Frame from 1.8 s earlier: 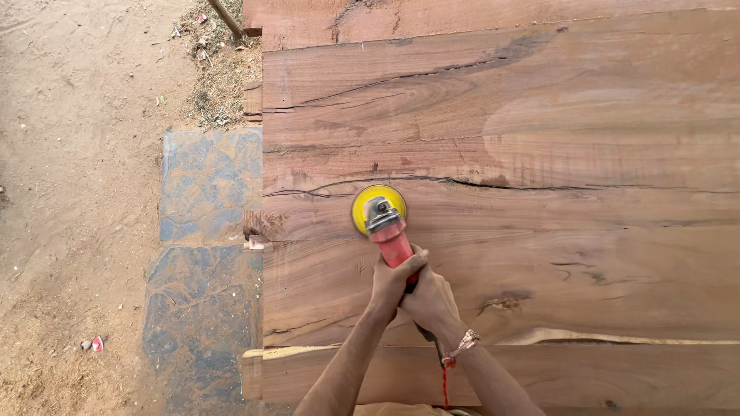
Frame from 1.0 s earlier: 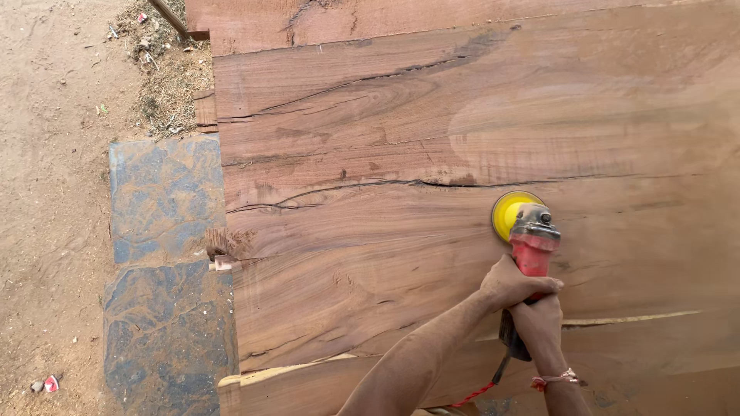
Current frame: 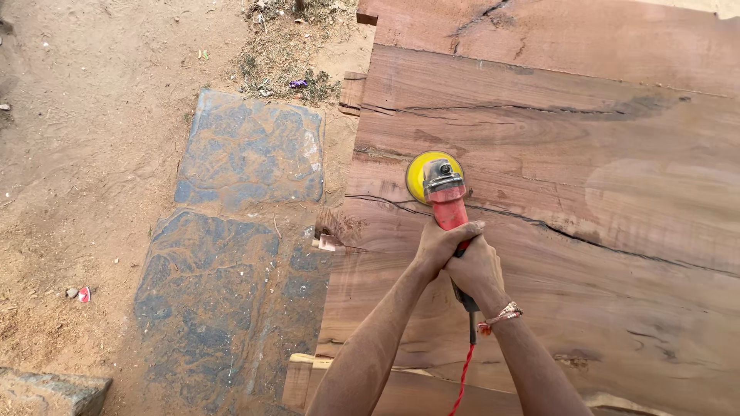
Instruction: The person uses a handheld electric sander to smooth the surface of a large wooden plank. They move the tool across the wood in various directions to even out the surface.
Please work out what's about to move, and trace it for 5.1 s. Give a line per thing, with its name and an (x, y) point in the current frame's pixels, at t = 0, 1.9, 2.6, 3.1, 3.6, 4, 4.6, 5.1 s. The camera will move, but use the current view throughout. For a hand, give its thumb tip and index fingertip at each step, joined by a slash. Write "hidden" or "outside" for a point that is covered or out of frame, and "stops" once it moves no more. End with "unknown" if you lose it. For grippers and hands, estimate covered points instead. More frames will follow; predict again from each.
red electric sander with yellow disc: (445, 198) (470, 173) (557, 194) (661, 224) (491, 217) (543, 230) (701, 263) (463, 248)
left hand: (478, 224)/(467, 228) (493, 207)/(481, 201) (590, 234)/(570, 232) (695, 276)/(657, 272) (532, 248)/(521, 249) (587, 269)/(572, 268) outside/(679, 307) (515, 282)/(503, 287)
right hand: (445, 258)/(463, 243) (456, 226)/(478, 217) (532, 255)/(555, 248) (616, 280)/(631, 283) (494, 283)/(512, 253) (529, 297)/(549, 280) (648, 320)/(673, 316) (479, 319)/(492, 298)

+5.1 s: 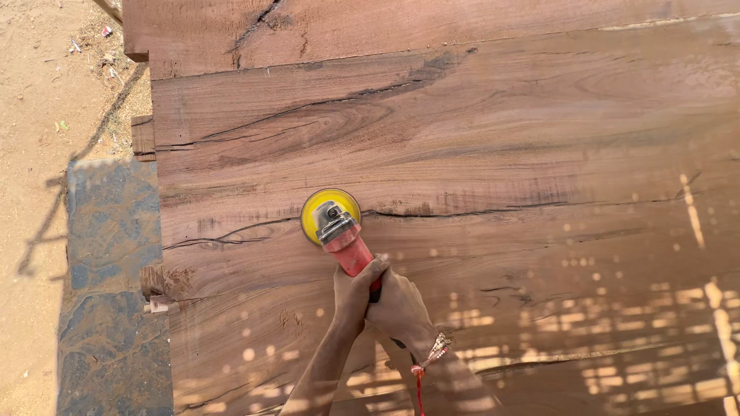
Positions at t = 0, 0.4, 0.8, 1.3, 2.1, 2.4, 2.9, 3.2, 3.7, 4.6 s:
red electric sander with yellow disc: (341, 238) (470, 224) (542, 210) (442, 234) (412, 200) (382, 193) (262, 157) (309, 142) (389, 132) (283, 149)
left hand: (391, 258)/(387, 263) (508, 263)/(489, 258) (580, 260)/(558, 258) (476, 271)/(459, 262) (442, 240)/(431, 233) (405, 233)/(391, 220) (299, 173)/(302, 176) (342, 165)/(345, 165) (414, 176)/(406, 176) (315, 177)/(316, 178)
right hand: (372, 301)/(384, 275) (468, 287)/(486, 272) (527, 279)/(541, 274) (442, 301)/(454, 280) (414, 266)/(434, 250) (381, 260)/(402, 242) (292, 224)/(307, 200) (332, 212)/(350, 197) (367, 204)/(389, 188) (296, 218)/(314, 192)

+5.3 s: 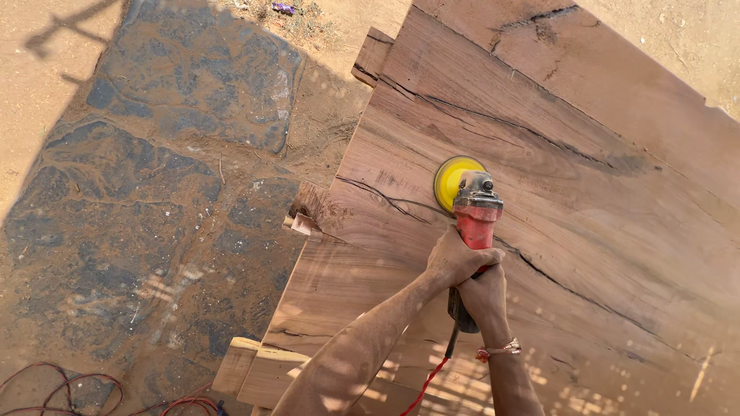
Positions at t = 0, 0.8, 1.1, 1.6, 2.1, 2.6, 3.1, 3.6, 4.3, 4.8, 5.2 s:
red electric sander with yellow disc: (475, 210) (385, 187) (464, 202) (367, 196) (407, 204) (343, 223) (399, 242) (396, 201) (363, 195) (418, 216) (404, 244)
left hand: (500, 258)/(472, 245) (419, 224)/(404, 219) (478, 251)/(453, 236) (399, 237)/(378, 225) (423, 250)/(398, 234) (376, 258)/(361, 249) (410, 287)/(384, 264) (409, 246)/(397, 238) (378, 233)/(361, 227) (436, 261)/(415, 247) (423, 288)/(408, 279)
right hand: (451, 267)/(466, 259) (382, 254)/(399, 237) (429, 255)/(447, 249) (363, 264)/(381, 245) (382, 263)/(396, 256) (340, 288)/(360, 273) (365, 298)/(383, 283) (366, 259)/(387, 254) (335, 253)/(360, 237) (392, 269)/(414, 261) (381, 303)/(401, 290)

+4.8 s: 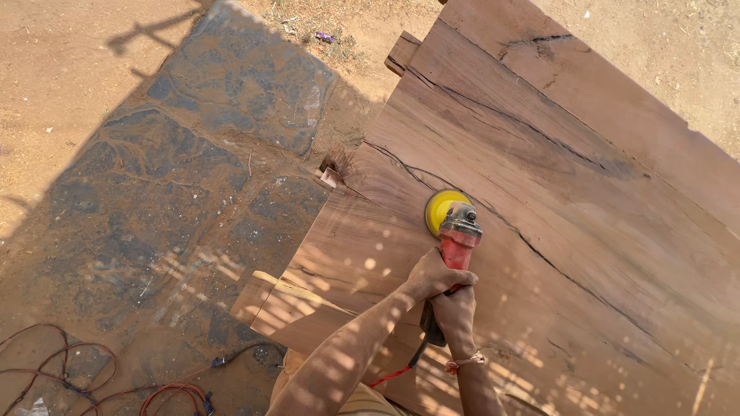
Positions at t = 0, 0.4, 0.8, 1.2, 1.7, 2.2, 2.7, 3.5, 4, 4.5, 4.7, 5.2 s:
red electric sander with yellow disc: (458, 236) (442, 261) (417, 294) (534, 365) (414, 279) (488, 276) (514, 299) (397, 201) (524, 271) (594, 328) (622, 359) (505, 292)
left hand: (473, 280)/(452, 266) (459, 305)/(442, 296) (450, 334)/(439, 329) (509, 394)/(497, 378) (449, 313)/(434, 309) (511, 321)/(491, 307) (536, 345)/(515, 330) (429, 239)/(416, 240) (540, 317)/(518, 303) (604, 378)/(574, 356) (620, 403)/(587, 380) (526, 331)/(512, 332)
right hand: (428, 284)/(449, 280) (415, 317)/(434, 308) (413, 349)/(426, 334) (485, 397)/(489, 393) (407, 341)/(420, 324) (456, 330)/(480, 318) (482, 344)/(495, 340) (385, 276)/(406, 248) (483, 328)/(507, 313) (548, 372)/(566, 363) (567, 384)/(575, 380) (493, 359)/(501, 334)

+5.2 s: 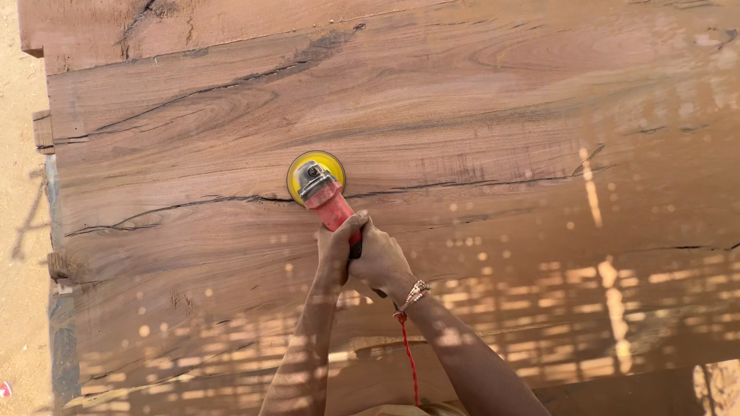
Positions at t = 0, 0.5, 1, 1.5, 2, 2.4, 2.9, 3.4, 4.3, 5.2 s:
red electric sander with yellow disc: (324, 196) (485, 189) (569, 187) (521, 193) (422, 209) (530, 185) (563, 185) (400, 215) (460, 179) (625, 142)
left hand: (368, 214)/(366, 222) (515, 225)/(489, 217) (607, 226)/(564, 215) (550, 231)/(522, 222) (463, 230)/(451, 228) (565, 221)/(543, 215) (583, 229)/(556, 226) (447, 232)/(435, 229) (509, 206)/(488, 207) (679, 177)/(634, 177)
right hand: (359, 260)/(368, 229) (473, 256)/(495, 234) (553, 254)/(570, 239) (506, 261)/(529, 239) (440, 273)/(456, 245) (517, 254)/(542, 235) (526, 246)/(539, 237) (436, 273)/(444, 245) (475, 242)/(481, 233) (619, 205)/(631, 199)

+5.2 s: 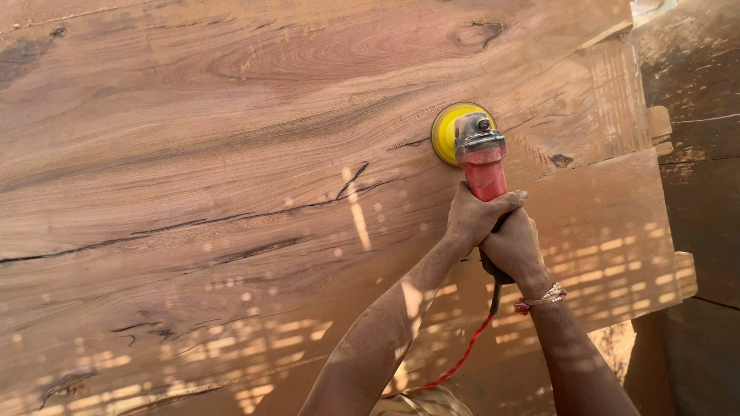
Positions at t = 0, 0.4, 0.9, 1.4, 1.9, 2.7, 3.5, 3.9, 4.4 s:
red electric sander with yellow disc: (479, 155) (539, 151) (393, 136) (507, 119) (556, 124) (461, 144) (572, 100) (381, 146) (550, 69)
left hand: (521, 197)/(491, 191) (561, 201)/(512, 189) (447, 170)/(428, 172) (554, 163)/(518, 161) (578, 176)/(537, 172) (503, 181)/(470, 179) (598, 146)/(559, 151) (440, 155)/(429, 161) (590, 111)/(548, 110)
right hand: (470, 224)/(486, 215) (501, 208)/(510, 209) (414, 213)/(428, 195) (498, 197)/(512, 197) (513, 191)/(522, 189) (458, 215)/(472, 206) (540, 165)/(546, 164) (431, 202)/(433, 186) (536, 144)/(545, 143)

